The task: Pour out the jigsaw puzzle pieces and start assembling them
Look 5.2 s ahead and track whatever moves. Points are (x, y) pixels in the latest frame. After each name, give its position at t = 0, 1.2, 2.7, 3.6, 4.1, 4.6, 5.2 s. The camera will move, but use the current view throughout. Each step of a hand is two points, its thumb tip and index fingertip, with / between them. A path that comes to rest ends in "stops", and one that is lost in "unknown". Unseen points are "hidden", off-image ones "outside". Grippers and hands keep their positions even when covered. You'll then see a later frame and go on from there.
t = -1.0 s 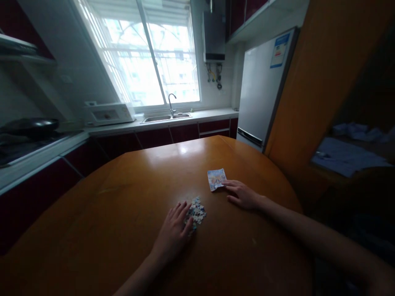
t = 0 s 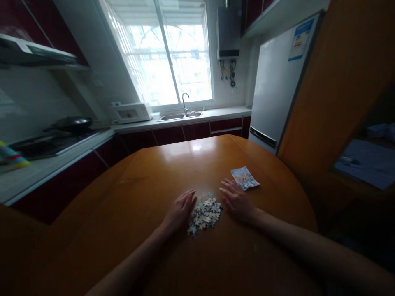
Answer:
left hand: (193, 197)/(197, 194) (198, 220)/(200, 206) (198, 208)/(201, 208) (190, 197)/(190, 201) (194, 207)/(197, 207) (203, 222)/(212, 211) (202, 223)/(212, 215)
right hand: (224, 199)/(218, 192) (210, 197)/(204, 199) (211, 203)/(204, 203) (218, 190)/(221, 194) (216, 199)/(214, 201) (214, 201)/(208, 204) (219, 194)/(218, 197)

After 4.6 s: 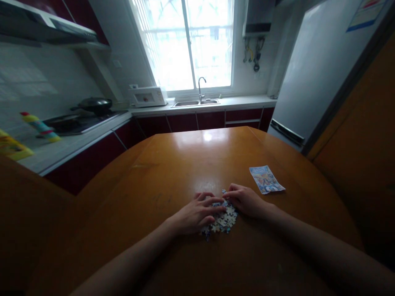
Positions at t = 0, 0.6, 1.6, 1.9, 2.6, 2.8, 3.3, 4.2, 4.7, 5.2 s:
left hand: (217, 222)/(228, 211) (217, 223)/(227, 216) (212, 209)/(220, 198) (206, 196)/(211, 188) (208, 198)/(212, 195) (206, 197)/(210, 193) (209, 198)/(213, 194) (216, 191)/(214, 191) (209, 218)/(220, 212) (208, 219)/(215, 216)
right hand: (229, 199)/(222, 201) (235, 192)/(234, 195) (233, 199)/(231, 203) (235, 193)/(234, 198) (235, 188)/(234, 192) (237, 185)/(236, 188) (244, 178)/(242, 179) (243, 178)/(241, 181) (233, 212)/(230, 213) (248, 205)/(248, 209)

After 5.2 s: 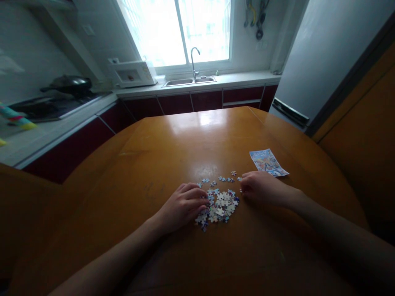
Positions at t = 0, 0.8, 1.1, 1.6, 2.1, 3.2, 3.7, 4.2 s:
left hand: (204, 208)/(211, 204) (195, 193)/(196, 194) (197, 200)/(206, 196) (199, 205)/(209, 199) (201, 203)/(212, 195) (195, 201)/(195, 203) (192, 195)/(195, 193) (190, 186)/(186, 187)
right hand: (247, 191)/(248, 196) (236, 197)/(235, 197) (249, 182)/(246, 183) (250, 181)/(247, 183) (228, 194)/(221, 194) (232, 181)/(233, 186) stops

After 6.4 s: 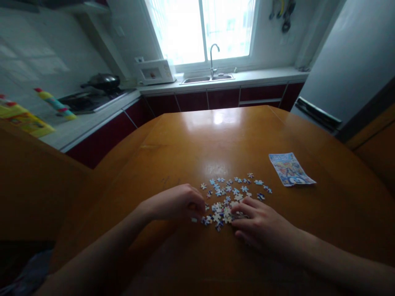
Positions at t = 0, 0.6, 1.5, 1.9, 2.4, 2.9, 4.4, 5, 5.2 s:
pile of jigsaw puzzle pieces: (225, 206) (222, 209) (237, 205) (233, 206) stops
left hand: (204, 219)/(204, 220) (202, 226)/(206, 221) (232, 220)/(233, 215) (208, 220)/(198, 221) (195, 208)/(186, 214) (210, 215)/(213, 211) (206, 195)/(205, 199) (204, 188)/(210, 188) (216, 207)/(226, 201)
right hand: (237, 232)/(234, 231) (238, 216)/(234, 216) (252, 221)/(250, 228) (267, 232)/(261, 239) (257, 216)/(257, 219) (248, 213)/(246, 215) (246, 204)/(247, 212) (249, 205)/(247, 209) (250, 210)/(247, 211)

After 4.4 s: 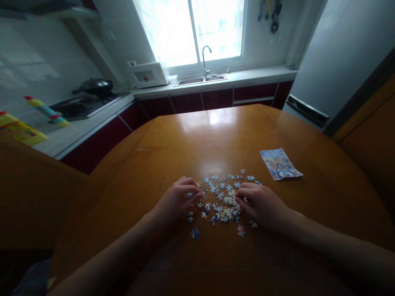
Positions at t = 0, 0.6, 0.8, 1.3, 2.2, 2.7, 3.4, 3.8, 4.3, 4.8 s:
pile of jigsaw puzzle pieces: (223, 203) (223, 203) (226, 202) (226, 202) (233, 201) (230, 201) (233, 205) (233, 205) stops
left hand: (201, 192)/(200, 197) (199, 187)/(205, 186) (210, 204)/(220, 197) (211, 207)/(217, 204) (230, 203)/(228, 202) (225, 240)/(221, 233) (231, 197)/(235, 195) (232, 196)/(230, 195) (229, 192)/(227, 192) (236, 199)/(237, 199)
right hand: (238, 199)/(239, 206) (242, 200)/(241, 204) (243, 204)/(240, 206) (243, 208)/(242, 209) (271, 210)/(273, 217) (237, 206)/(238, 206) (247, 189)/(248, 195) (267, 196)/(265, 202) (246, 189)/(245, 194) (246, 190)/(245, 193)

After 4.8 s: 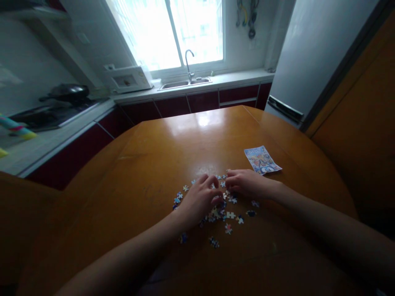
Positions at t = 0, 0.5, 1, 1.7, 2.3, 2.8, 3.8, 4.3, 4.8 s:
pile of jigsaw puzzle pieces: (222, 206) (222, 207) (223, 208) (222, 207) (222, 206) (220, 202) (214, 204) stops
left hand: (222, 200)/(223, 200) (224, 194)/(225, 194) (229, 198)/(227, 198) (224, 193)/(225, 195) (227, 195)/(226, 193) (209, 215)/(212, 208) (207, 241)/(208, 239) (211, 225)/(215, 217) (212, 236)/(215, 236)
right hand: (232, 189)/(230, 193) (233, 181)/(233, 185) (233, 180)/(233, 183) (233, 183)/(233, 186) (235, 185)/(234, 189) (245, 204)/(245, 206) (240, 206)/(238, 210) (229, 215)/(231, 217) unknown

